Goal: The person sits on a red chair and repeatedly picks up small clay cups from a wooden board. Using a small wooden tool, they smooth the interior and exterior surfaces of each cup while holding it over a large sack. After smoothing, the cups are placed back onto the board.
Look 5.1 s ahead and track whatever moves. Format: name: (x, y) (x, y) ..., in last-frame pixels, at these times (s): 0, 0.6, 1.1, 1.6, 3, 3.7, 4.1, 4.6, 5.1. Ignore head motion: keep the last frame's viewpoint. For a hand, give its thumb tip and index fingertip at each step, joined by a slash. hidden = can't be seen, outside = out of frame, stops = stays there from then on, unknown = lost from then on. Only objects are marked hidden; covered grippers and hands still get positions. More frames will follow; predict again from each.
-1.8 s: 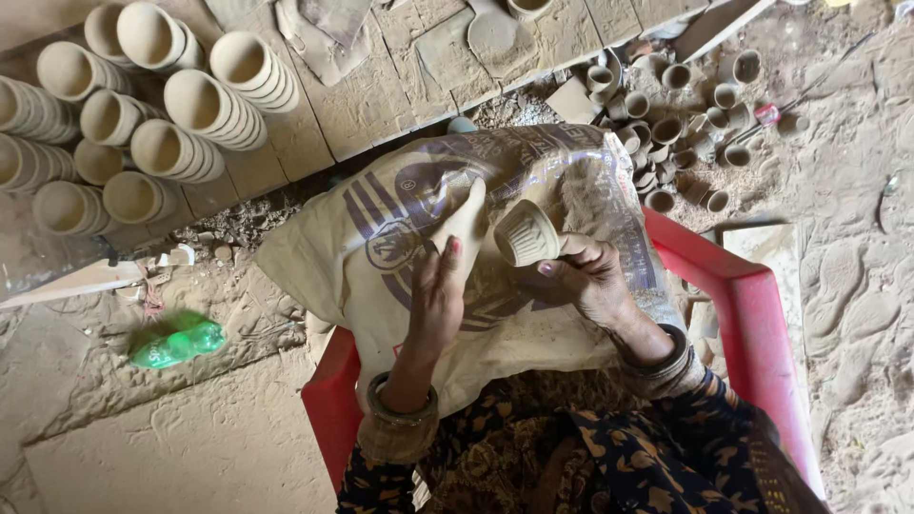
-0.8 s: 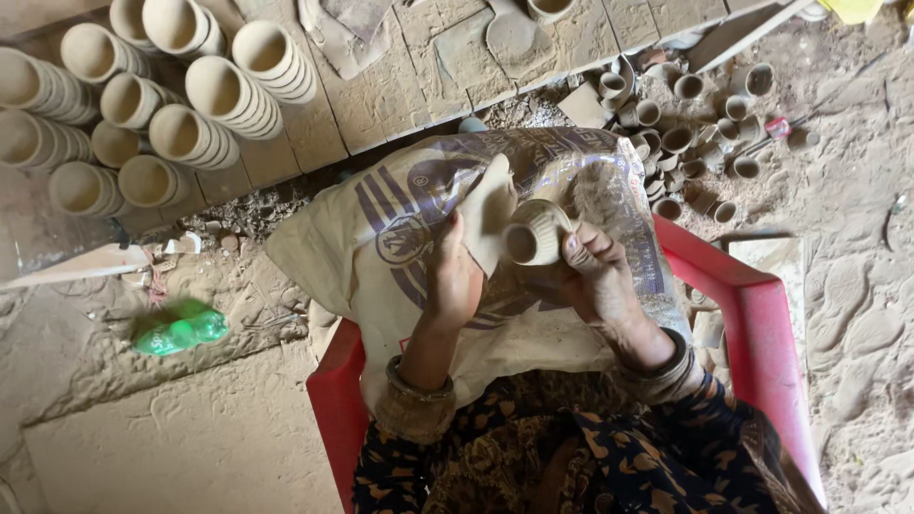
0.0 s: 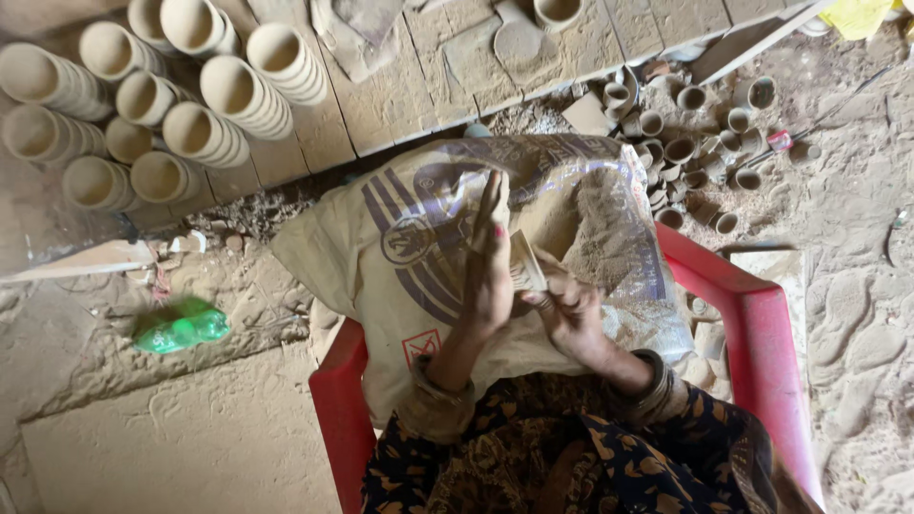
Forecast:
small ribbed clay cup: (523, 264) (536, 265) (542, 230) (541, 236) (538, 244) (539, 274) (529, 253) (535, 251) (469, 319)
flat tan smoothing pad: (496, 221) (503, 220) (469, 216) (498, 228) (479, 225) (516, 243) (500, 223) (502, 249) (454, 247)
left hand: (521, 244)/(500, 191) (498, 223)/(524, 191) (449, 229)/(461, 183) (479, 241)/(494, 190) (454, 226)/(487, 176) (539, 257)/(542, 223) (478, 230)/(517, 193) (474, 227)/(478, 182) (421, 235)/(444, 215)
right hand: (535, 284)/(532, 284) (557, 268)/(567, 262) (566, 261)/(555, 236) (584, 235)/(553, 210) (554, 276)/(552, 254) (544, 289)/(542, 280) (541, 285)/(536, 269) (539, 284)/(538, 275) (501, 324)/(485, 310)

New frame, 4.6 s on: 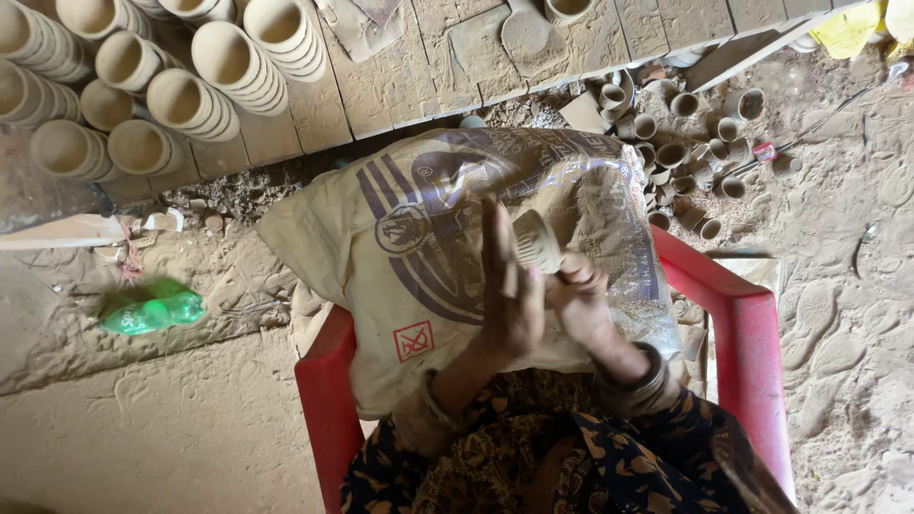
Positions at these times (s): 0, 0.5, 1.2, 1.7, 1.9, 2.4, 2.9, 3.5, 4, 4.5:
small ribbed clay cup: (534, 244) (465, 310) (118, 161) (113, 138) stops
small ribbed clay cup: hidden hidden outside outside outside outside outside outside (600, 177) (609, 166)
flat tan smoothing pad: (501, 240) (449, 237) (326, 276) (304, 272) (302, 275) (329, 273) (341, 278) (339, 270) (404, 232) (514, 188)
left hand: (476, 216)/(480, 172) (417, 223)/(440, 205) (290, 282)/(314, 246) (263, 276)/(294, 237) (254, 270)/(290, 233) (275, 266)/(310, 234) (289, 267)/(322, 243) (290, 259)/(324, 233) (402, 252)/(392, 193) (492, 181)/(493, 141)
right hand: (534, 278)/(534, 269) (497, 316)/(481, 301) (178, 179)/(158, 166) (265, 154)/(231, 129) (378, 95)/(358, 70) (544, 35)/outside outside (575, 6)/outside (592, 123)/(531, 181) (619, 146)/(553, 152)

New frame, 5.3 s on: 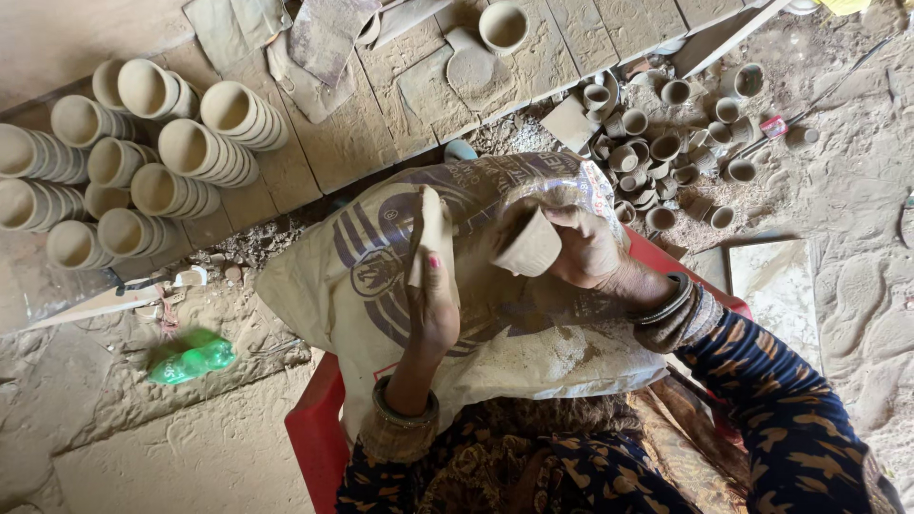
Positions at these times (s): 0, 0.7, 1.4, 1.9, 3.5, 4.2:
flat tan smoothing pad: (433, 237) (507, 253) (489, 271) (488, 298) (493, 266) (490, 274)
left hand: (428, 257)/(424, 201) (552, 271)/(524, 211) (567, 316)/(551, 291) (544, 351)/(553, 303) (599, 313)/(610, 272) (562, 320)/(572, 302)
right hand: (553, 211)/(511, 214) (527, 250)/(513, 235) (529, 265)/(510, 261) (525, 277)/(505, 275) (532, 265)/(521, 271) (542, 288)/(522, 288)

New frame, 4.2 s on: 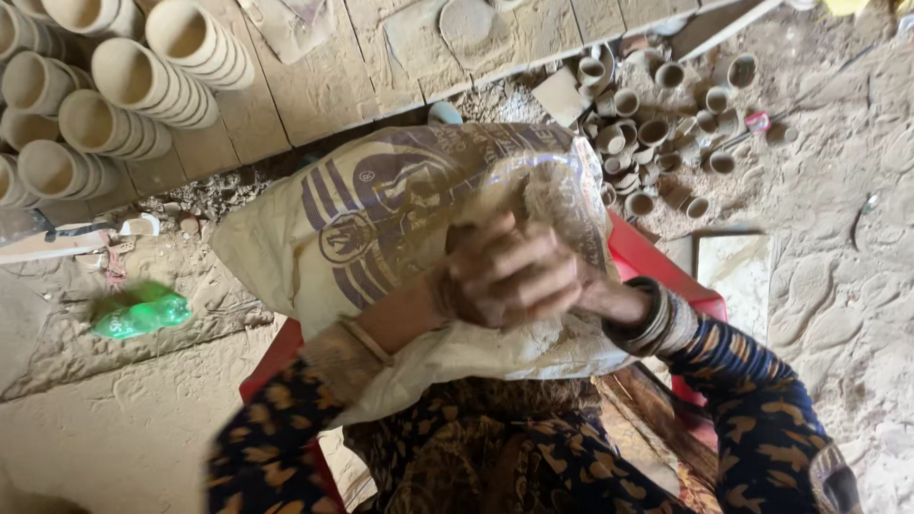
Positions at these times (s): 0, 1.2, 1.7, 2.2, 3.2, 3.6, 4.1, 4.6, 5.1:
small ribbed clay cup: hidden hidden hidden (554, 241) (552, 207) (554, 213) (557, 245) (539, 238) (523, 220)
flat tan smoothing pad: (483, 250) (500, 251) (523, 241) (459, 215) (437, 193) (492, 204) (537, 266) (506, 258) (487, 239)
left hand: (554, 302)/(567, 284) (512, 215)/(524, 183) (527, 214)/(530, 173) (464, 196)/(471, 170) (513, 210)/(511, 202) (534, 235)/(553, 228) (551, 237)/(547, 234) (548, 252)/(550, 247) (538, 240)/(527, 232)
right hand: (534, 267)/(512, 265) (522, 253)/(510, 247) (532, 236)/(521, 226) (568, 209)/(523, 217) (569, 191)/(525, 183) (506, 219)/(506, 192) (539, 232)/(546, 199) (526, 228)/(513, 210) (518, 208)/(506, 202)

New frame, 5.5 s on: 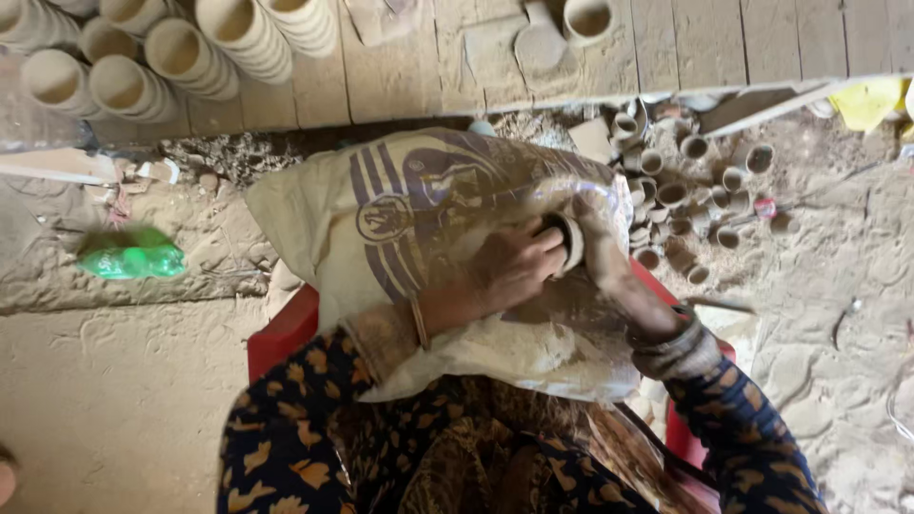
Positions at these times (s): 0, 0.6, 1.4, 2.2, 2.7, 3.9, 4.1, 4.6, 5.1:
small ribbed clay cup: (566, 241) (607, 252) (583, 228) (618, 235) (597, 243) (598, 221) (599, 215) (602, 216) (604, 244)
flat tan smoothing pad: (526, 246) (574, 260) (545, 273) (514, 222) (568, 237) (559, 221) (574, 252) (467, 225) (551, 199)
left hand: (580, 256)/(577, 252) (595, 278)/(596, 275) (581, 266)/(575, 269) (518, 228)/(525, 211) (594, 274)/(599, 248) (589, 223)/(591, 213) (590, 255)/(599, 242) (460, 226)/(457, 202) (574, 234)/(594, 238)
right hand: (589, 198)/(554, 218) (624, 251)/(600, 222) (588, 230)/(573, 196) (640, 189)/(585, 243) (615, 199)/(574, 210) (604, 201)/(587, 190) (616, 207)/(605, 188) (647, 183)/(588, 193) (627, 195)/(569, 202)

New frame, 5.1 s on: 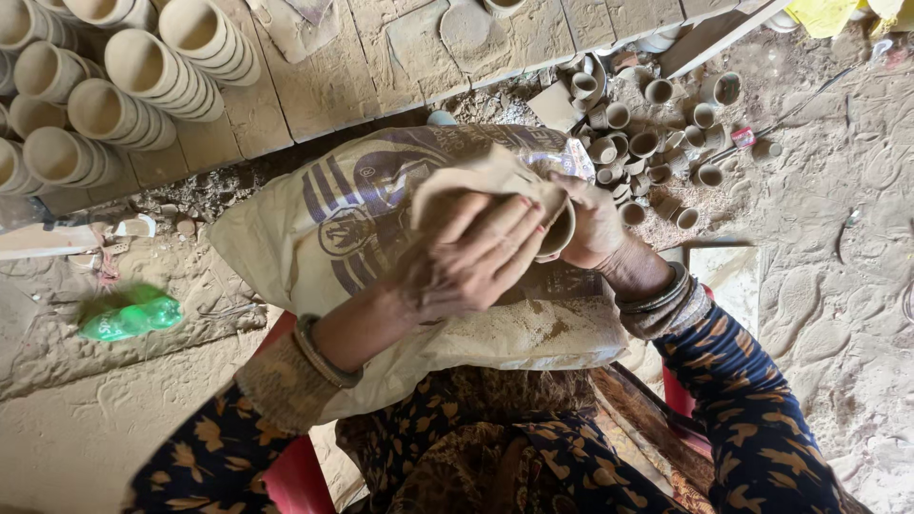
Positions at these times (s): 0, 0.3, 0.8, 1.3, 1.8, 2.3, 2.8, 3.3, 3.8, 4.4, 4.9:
small ribbed clay cup: (553, 224) (537, 218) (540, 207) (537, 216) (535, 200) (538, 206) (573, 204) (541, 195) (513, 187) (495, 210) (495, 221)
flat tan smoothing pad: (483, 193) (499, 231) (514, 237) (493, 220) (510, 227) (488, 199) (424, 217) (431, 234) (470, 244) (448, 236) (473, 233)
left hand: (515, 222)/(531, 223) (534, 231)/(530, 223) (539, 241)/(544, 223) (523, 232)/(527, 213) (536, 224)/(538, 199) (533, 220)/(532, 208) (409, 230)/(422, 210) (425, 251)/(432, 223) (461, 243)/(473, 227) (434, 242)/(445, 216) (486, 248)/(475, 208)
right hand: (563, 171)/(511, 189) (522, 206)/(521, 180) (544, 189)/(526, 185) (545, 184)/(522, 194) (536, 193)/(531, 171) (530, 184)/(526, 161) (596, 161)/(537, 188) (580, 164)/(521, 165) (538, 201)/(519, 178) (519, 243)/(508, 218) (502, 245)/(490, 233)

